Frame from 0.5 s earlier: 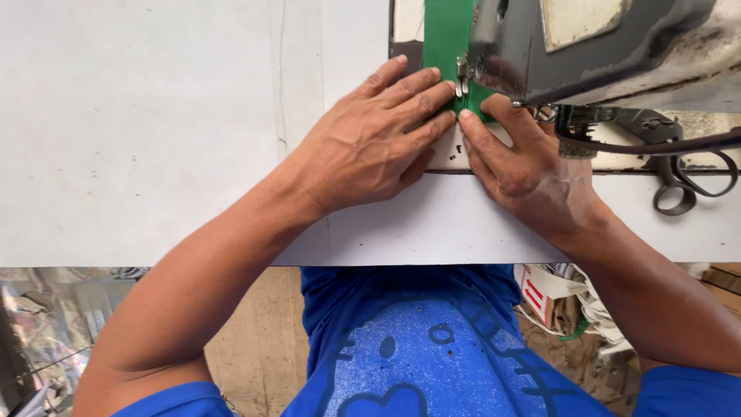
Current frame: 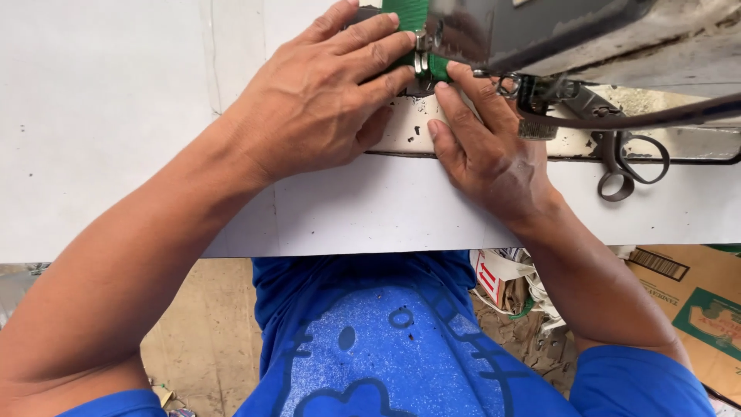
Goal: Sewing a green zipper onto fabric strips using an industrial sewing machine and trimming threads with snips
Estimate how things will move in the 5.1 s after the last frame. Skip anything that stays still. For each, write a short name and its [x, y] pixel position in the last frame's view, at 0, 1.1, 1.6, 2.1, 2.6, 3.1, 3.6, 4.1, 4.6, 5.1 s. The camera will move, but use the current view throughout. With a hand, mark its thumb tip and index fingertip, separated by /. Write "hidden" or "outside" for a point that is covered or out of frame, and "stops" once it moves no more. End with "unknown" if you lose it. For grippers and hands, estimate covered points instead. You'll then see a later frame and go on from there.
green fabric strips with zipper: [408, 14] [419, 15] [453, 46] [297, 91] [286, 53] [276, 52] [291, 57] [261, 68] [245, 40] [230, 22]
left hand: [391, 100]/[410, 73] [388, 104]/[418, 64] [391, 106]/[424, 61] [482, 172]/[415, 92] [401, 100]/[395, 103] [397, 91]/[382, 96] [404, 130]/[403, 116] [383, 148]/[399, 107] [388, 118]/[406, 75] [396, 98]/[408, 42]

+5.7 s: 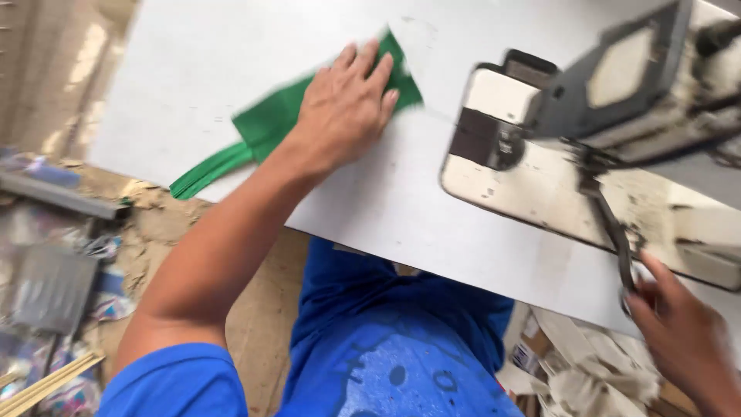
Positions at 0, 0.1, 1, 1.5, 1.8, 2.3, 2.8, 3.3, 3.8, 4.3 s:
green fabric strips with zipper: [324, 102] [323, 127] [335, 183] [332, 165] [311, 84] [307, 113] [307, 129] [316, 138] [320, 135] [301, 140]
large black scissors: [616, 237] [595, 276] [415, 265] [399, 218] [427, 295] [451, 301] [419, 284] [415, 291] [420, 286] [627, 247]
left hand: [398, 95]/[393, 58] [361, 123]/[357, 87] [343, 185]/[333, 186] [347, 171]/[328, 135] [319, 117]/[297, 77] [349, 192]/[371, 173] [330, 214]/[370, 199] [333, 219]/[373, 210] [336, 218]/[373, 211] [335, 333]/[311, 358]
right hand: [636, 301]/[641, 263] [604, 348]/[589, 307] [441, 332]/[414, 309] [417, 276]/[403, 262] [461, 369]/[437, 333] [482, 382]/[458, 347] [450, 361]/[433, 334] [447, 367]/[431, 341] [446, 363]/[435, 334] [599, 301]/[611, 285]

